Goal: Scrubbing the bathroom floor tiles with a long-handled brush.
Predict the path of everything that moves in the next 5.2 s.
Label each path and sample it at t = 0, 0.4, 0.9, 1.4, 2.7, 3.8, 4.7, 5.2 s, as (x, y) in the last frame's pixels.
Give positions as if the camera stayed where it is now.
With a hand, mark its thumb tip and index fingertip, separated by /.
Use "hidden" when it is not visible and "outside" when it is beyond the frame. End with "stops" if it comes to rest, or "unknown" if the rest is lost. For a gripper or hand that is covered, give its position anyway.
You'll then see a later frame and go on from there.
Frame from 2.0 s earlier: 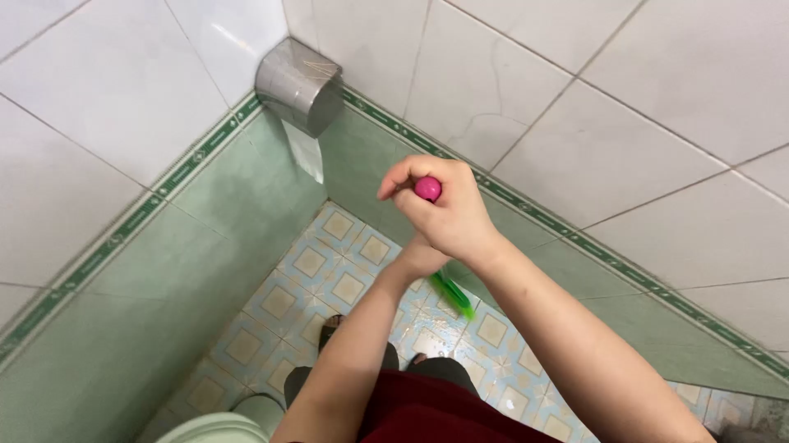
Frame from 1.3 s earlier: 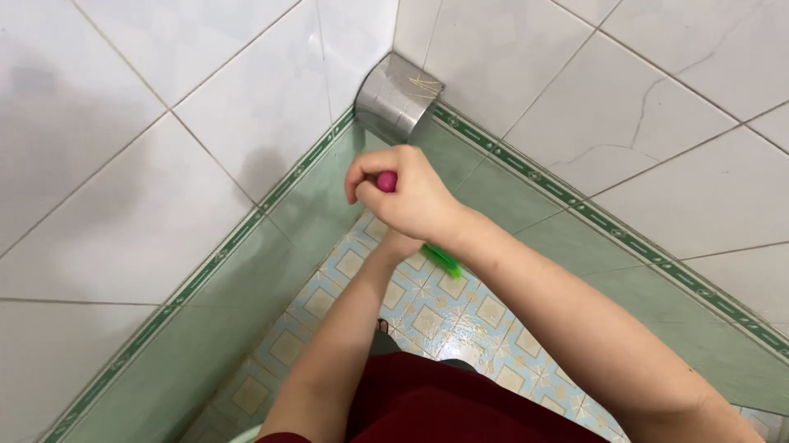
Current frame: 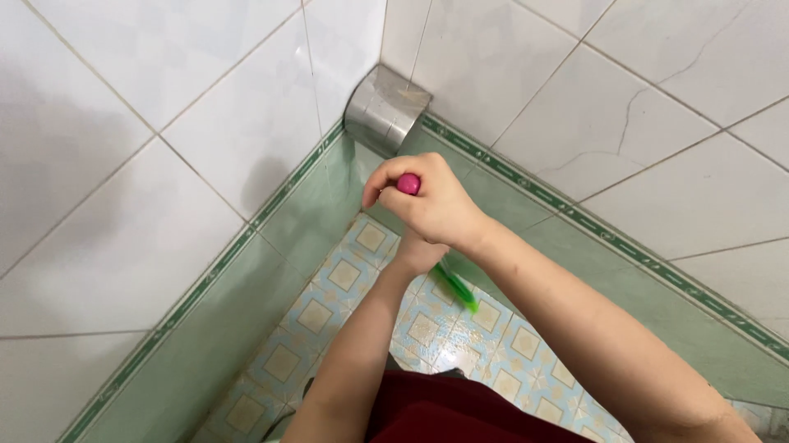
long-handled green brush with pink grip: (425, 240) (378, 223) (381, 211) (459, 196) (706, 357) (504, 240) (673, 337) (656, 317)
left hand: (454, 231)/(451, 201) (407, 205)/(405, 186) (396, 221)/(394, 220) (461, 212)/(467, 211) (676, 365)/(665, 359) (482, 245)/(480, 244) (668, 342)/(660, 325) (652, 314)/(647, 314)
right hand: (386, 198)/(371, 203) (368, 200)/(348, 205) (390, 115)/(371, 112) (548, 109)/(521, 148) outside (610, 218)/(599, 238) (739, 286)/(745, 316) (697, 269)/(702, 295)

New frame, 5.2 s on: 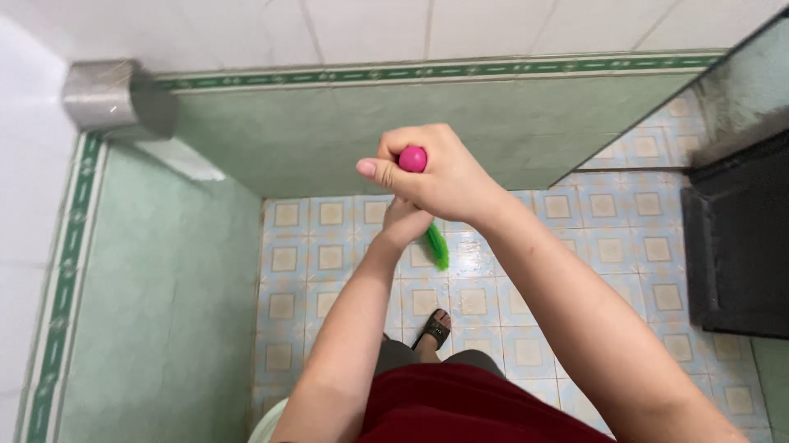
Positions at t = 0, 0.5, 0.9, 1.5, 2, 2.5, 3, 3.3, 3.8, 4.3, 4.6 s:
long-handled green brush with pink grip: (415, 208) (278, 252) (200, 341) (309, 328) (437, 294) (418, 429) outside outside outside outside outside
left hand: (443, 186)/(445, 185) (310, 239)/(308, 234) (236, 321)/(236, 311) (335, 297)/(331, 284) (442, 237)/(439, 235) (406, 341)/(378, 328) outside outside outside (634, 361)/(606, 339) (590, 371)/(563, 353)
right hand: (360, 168)/(397, 185) (194, 232)/(239, 244) (144, 319)/(177, 334) (271, 334)/(316, 340) (380, 348)/(420, 331) outside outside outside outside outside outside

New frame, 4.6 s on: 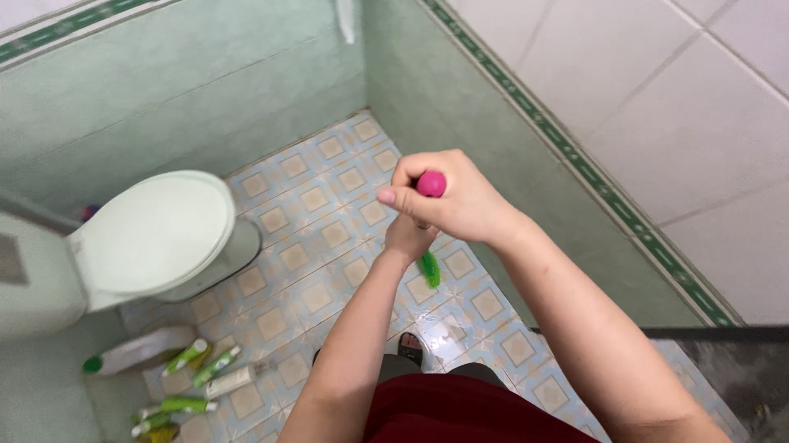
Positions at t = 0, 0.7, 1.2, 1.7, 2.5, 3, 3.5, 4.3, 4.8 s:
long-handled green brush with pink grip: (422, 223) (318, 229) (301, 219) (231, 241) (129, 269) (105, 259) (93, 271) stops
left hand: (445, 213)/(441, 198) (333, 226)/(323, 209) (308, 223)/(308, 213) (256, 224)/(242, 229) (170, 237)/(165, 249) (161, 226)/(162, 243) (147, 248)/(141, 259) (153, 255)/(150, 248) (141, 265)/(140, 266)
right hand: (381, 198)/(406, 210) (316, 213)/(315, 220) (308, 184)/(314, 193) (237, 230)/(250, 235) (79, 260)/(103, 269) outside/(36, 255) (12, 264)/(55, 274) outside/(22, 274) (0, 253)/(51, 261)

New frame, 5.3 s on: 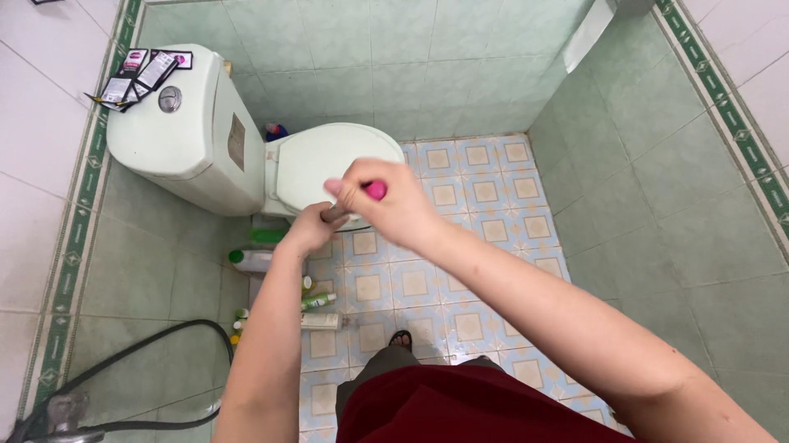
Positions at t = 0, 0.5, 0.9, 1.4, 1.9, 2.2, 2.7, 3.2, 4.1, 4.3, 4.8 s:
long-handled green brush with pink grip: (329, 214) (398, 237) (401, 232) (355, 237) (424, 240) (486, 235) (481, 229) (465, 148) (503, 65) (513, 80) (435, 87)
left hand: (347, 219)/(342, 217) (340, 226)/(380, 223) (432, 216)/(431, 212) (372, 239)/(364, 235) (432, 243)/(429, 239) (493, 239)/(472, 226) (477, 230)/(468, 231) (464, 155)/(455, 169) (501, 102)/(496, 102) (508, 117)/(507, 115) (426, 117)/(424, 115)
right hand: (331, 183)/(344, 204) (328, 251)/(356, 254) (385, 220)/(408, 229) (362, 229)/(384, 242) (445, 224)/(476, 240) (557, 192)/(555, 196) (545, 198)/(537, 201) (523, 96)/(515, 94) outside (609, 4)/(585, 23) (494, 40)/(486, 60)

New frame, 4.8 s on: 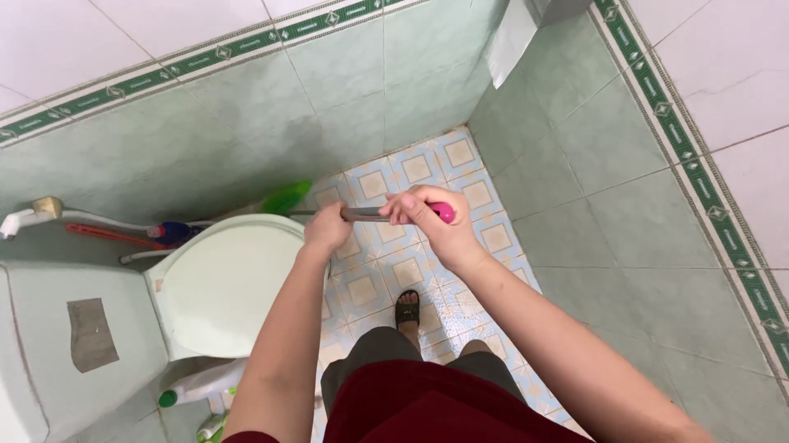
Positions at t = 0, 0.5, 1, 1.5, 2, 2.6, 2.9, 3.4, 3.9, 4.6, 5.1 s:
long-handled green brush with pink grip: (348, 214) (385, 196) (357, 196) (271, 229) (209, 267) (199, 278) (176, 284) (185, 285) (153, 364) (198, 271) (164, 293)
left hand: (351, 219)/(348, 213) (391, 199)/(386, 200) (383, 165)/(373, 153) (294, 192)/(279, 175) (247, 217)/(230, 200) (251, 246)/(245, 236) (219, 246)/(210, 240) (239, 235)/(245, 261) (180, 269)/(131, 258) (234, 237)/(231, 251) (202, 254)/(197, 256)
right hand: (406, 199)/(403, 221) (439, 143)/(435, 181) (319, 197)/(332, 196) (193, 238)/(228, 235) outside/(78, 284) outside/(43, 320) outside/(27, 328) outside outside (38, 219)/(89, 224) (20, 288)/(93, 298)

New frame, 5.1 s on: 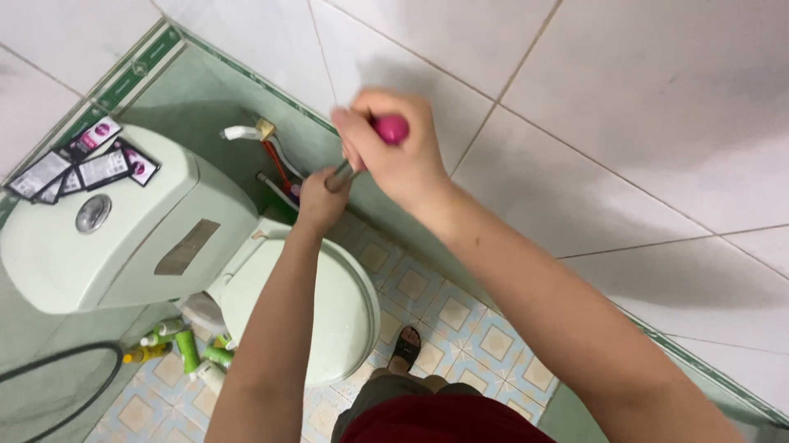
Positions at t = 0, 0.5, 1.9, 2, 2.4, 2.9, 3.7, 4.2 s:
long-handled green brush with pink grip: (334, 182) (329, 187) (501, 179) (481, 175) (487, 195) (627, 262) (638, 280) (573, 260)
left hand: (350, 180)/(344, 178) (352, 177)/(348, 193) (500, 182)/(481, 185) (479, 175)/(464, 172) (477, 210)/(469, 187) (620, 273)/(618, 275) (606, 291)/(595, 286) (545, 261)/(538, 259)
right hand: (338, 113)/(356, 148) (226, 120)/(271, 135) (555, 108)/(573, 122) (561, 103)/(571, 118) (563, 158)/(562, 183) (706, 234)/(722, 267) outside (712, 291)/(700, 301)

